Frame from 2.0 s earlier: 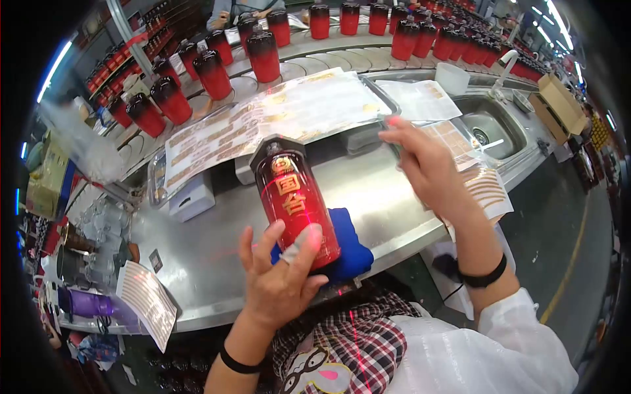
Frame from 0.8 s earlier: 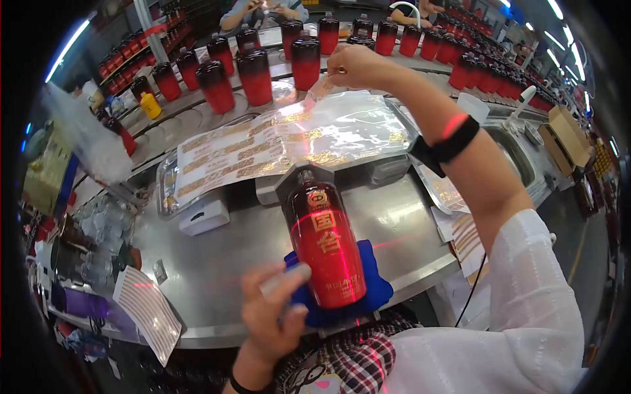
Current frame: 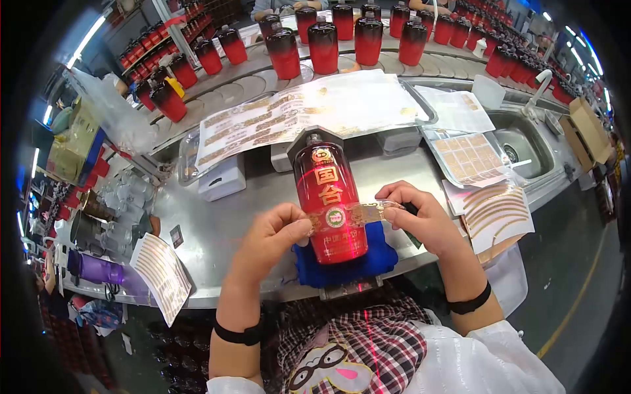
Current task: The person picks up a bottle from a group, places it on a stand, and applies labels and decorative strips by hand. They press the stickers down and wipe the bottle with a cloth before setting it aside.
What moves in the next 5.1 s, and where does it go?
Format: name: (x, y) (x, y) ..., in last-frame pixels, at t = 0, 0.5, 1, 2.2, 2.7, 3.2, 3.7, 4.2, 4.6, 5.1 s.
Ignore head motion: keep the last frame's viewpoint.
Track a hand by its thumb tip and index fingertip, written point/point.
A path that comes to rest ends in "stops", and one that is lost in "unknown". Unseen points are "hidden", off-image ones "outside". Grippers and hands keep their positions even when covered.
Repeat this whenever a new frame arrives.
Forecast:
dark green plastic scraper: (410, 219) (405, 215) (404, 214) (372, 210) hidden hidden hidden (372, 214) hidden hidden
left hand: (309, 224)/(306, 228) (307, 222)/(307, 231) (309, 220)/(308, 230) (302, 224)/(300, 228) (329, 265)/(282, 217) (305, 229)/(280, 203) (344, 261)/(296, 221) (350, 255)/(307, 211) (355, 257)/(319, 207) (354, 257)/(322, 207)
right hand: (385, 215)/(389, 215) (384, 207)/(388, 212) (381, 208)/(386, 213) (351, 243)/(343, 210) (356, 249)/(353, 201) (354, 248)/(346, 210) (355, 249)/(347, 210) (355, 251)/(349, 213) (358, 250)/(355, 207) (362, 247)/(362, 207)

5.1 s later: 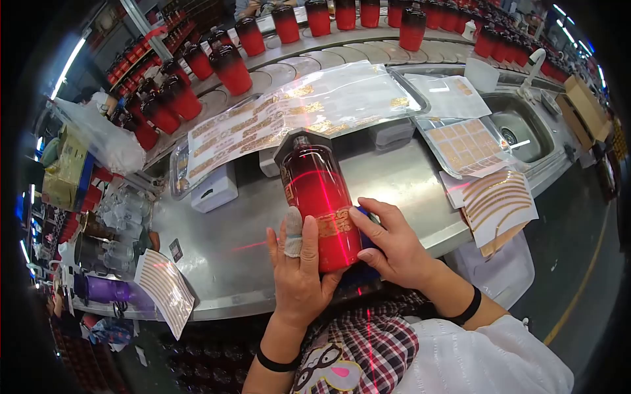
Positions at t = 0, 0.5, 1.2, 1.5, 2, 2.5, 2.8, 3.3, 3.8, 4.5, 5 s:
dark green plastic scraper: hidden hidden (362, 232) (371, 230) (378, 228) (355, 214) (353, 226) (347, 213) (340, 227) (326, 245) (370, 231)
left hand: (349, 264)/(311, 216) (349, 263)/(314, 217) (350, 267)/(298, 220) (355, 270)/(317, 221) (356, 270)/(364, 223) (353, 265)/(322, 224) (349, 263)/(318, 220) (340, 265)/(293, 219) (340, 264)/(291, 219) (337, 264)/(291, 220) (338, 263)/(315, 226)
right hand: (357, 254)/(353, 212) (353, 260)/(347, 213) (362, 215)/(358, 203) (371, 214)/(367, 203) (377, 211)/(372, 201) (365, 225)/(366, 208) (368, 247)/(363, 235) (363, 238)/(356, 224) (356, 242)/(350, 232) (349, 259)/(343, 249) (365, 216)/(367, 216)

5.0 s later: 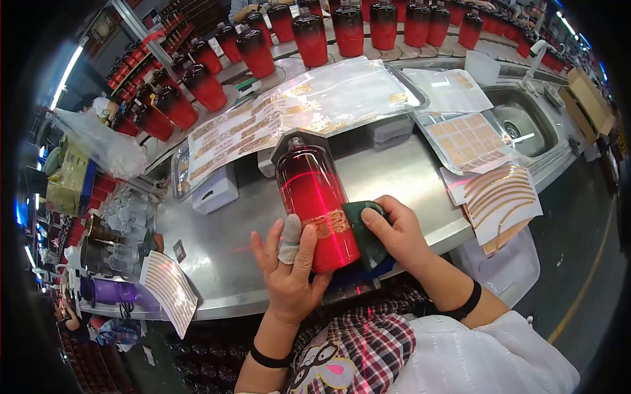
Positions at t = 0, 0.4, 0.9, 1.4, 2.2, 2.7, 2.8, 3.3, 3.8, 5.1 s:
red and black glass bottle: (317, 205) (315, 205) (311, 208) (310, 207) (304, 210) (305, 210) (289, 216) (304, 209) (305, 210) (323, 209)
wide ornate gold label: (326, 224) (323, 225) (317, 227) (319, 225) (311, 231) (312, 229) (303, 234) (312, 228) (324, 224) (327, 221)
dark green plastic scraper: (367, 230) (330, 262) (333, 283) (326, 274) (356, 228) (356, 227) (356, 227) (346, 204) (361, 224) hidden
left hand: (334, 263)/(310, 227) (337, 263)/(284, 215) (337, 265)/(281, 219) (339, 265)/(283, 222) (329, 268)/(282, 222) (281, 235)/(274, 213) (319, 265)/(281, 224) (331, 267)/(273, 226) (337, 263)/(282, 224) (328, 261)/(286, 225)
right hand: (362, 215)/(364, 215) (351, 278)/(336, 266) (347, 291)/(327, 281) (343, 283)/(323, 268) (350, 223)/(353, 211) (348, 209)/(356, 208) (348, 209)/(356, 208) (343, 213)/(344, 199) (353, 208)/(354, 199) (469, 209)/(464, 188)

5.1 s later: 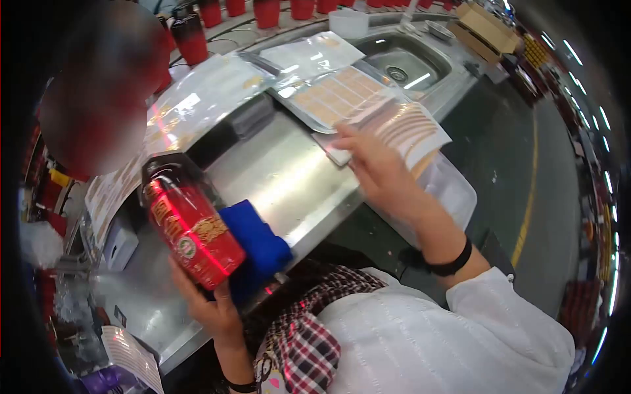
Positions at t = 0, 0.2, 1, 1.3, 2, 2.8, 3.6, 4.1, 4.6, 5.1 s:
thin gold strip: hidden (401, 157) (401, 157) (388, 192) (346, 178) (357, 198) (275, 252) (246, 273) (242, 271) (243, 264)
dark green plastic scraper: hidden hidden (419, 175) hidden hidden hidden (271, 243) (263, 251) (255, 257) (248, 264)
left hand: (222, 277)/(173, 256) (221, 274)/(176, 253) (343, 288)/(343, 259) (398, 202)/(401, 203) (362, 213)/(360, 216) (384, 227)/(380, 227) (218, 291)/(163, 276) (209, 296)/(211, 295) (207, 294)/(209, 292) (200, 288)/(184, 275)
right hand: (355, 162)/(339, 142) (422, 160)/(407, 142) (413, 197)/(407, 184) (435, 190)/(433, 177) (389, 188)/(379, 169) (380, 215)/(370, 206) (274, 285)/(269, 279) (235, 295)/(236, 284) (224, 292)/(226, 282) (230, 279)/(234, 268)

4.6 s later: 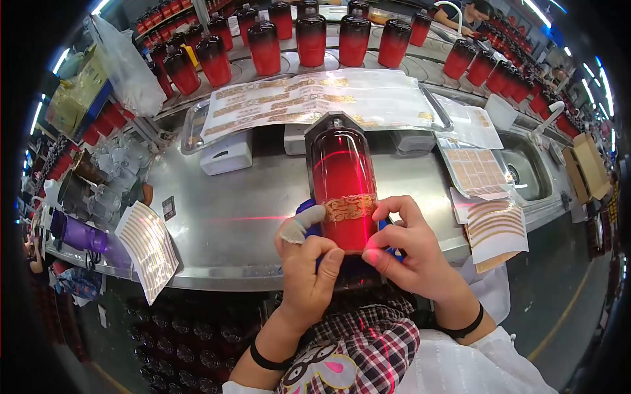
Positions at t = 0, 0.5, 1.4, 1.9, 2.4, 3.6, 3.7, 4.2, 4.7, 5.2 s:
thin gold strip: (353, 252) (350, 248) (357, 248) (360, 248) (365, 248) (394, 243) (392, 244) (393, 243) (391, 243) (388, 244)
dark green plastic scraper: (408, 247) (397, 249) (405, 246) (407, 245) hidden (429, 238) (428, 238) (427, 237) stops
left hand: (343, 251)/(337, 251) (329, 242)/(313, 222) (333, 241)/(315, 220) (340, 244)/(315, 217) (351, 275)/(351, 269) (345, 266)/(358, 269) (345, 267)/(356, 269) (351, 266)/(357, 270) (347, 266)/(356, 268) (345, 267)/(355, 270)
right hand: (365, 258)/(374, 251) (371, 251)/(380, 245) (378, 248)/(385, 242) (379, 248)/(385, 242) (378, 246)/(385, 244) (408, 251)/(413, 248) (408, 249)/(413, 247) (407, 248)/(411, 245) stops

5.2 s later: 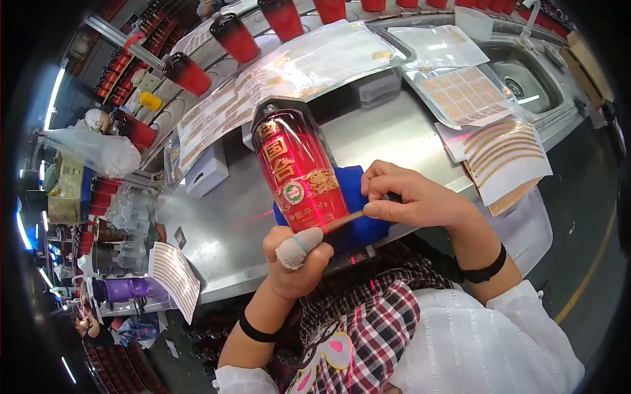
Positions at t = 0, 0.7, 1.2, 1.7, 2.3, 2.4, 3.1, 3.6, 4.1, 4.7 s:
wide ornate gold label: (307, 187) (307, 186) (306, 189) (306, 189) (300, 192) (295, 193) (288, 196) (279, 198) (318, 181) (315, 184)
thin gold strip: (343, 221) (344, 219) (339, 222) (342, 220) (342, 220) (339, 222) (343, 218) (346, 217) (321, 230) (331, 228)
dark green plastic scraper: (393, 197) (389, 198) (384, 199) (381, 199) (380, 199) (380, 200) (377, 201) (379, 200) (381, 211) (366, 217)
left hand: (322, 249)/(327, 252) (325, 247)/(327, 252) (320, 249)/(326, 252) (325, 246)/(340, 244) (325, 249)/(333, 245) (322, 251)/(331, 249) (325, 238)/(344, 242) (327, 244)/(345, 239) (314, 231)/(285, 200) (313, 228)/(271, 196)
right hand: (370, 215)/(380, 211) (363, 216)/(373, 208) (360, 213)/(371, 208) (357, 214)/(367, 209) (356, 214)/(362, 208) (358, 216)/(364, 208) (355, 218)/(362, 210) (357, 215)/(364, 208) (358, 229)/(370, 215) (347, 231)/(358, 216)

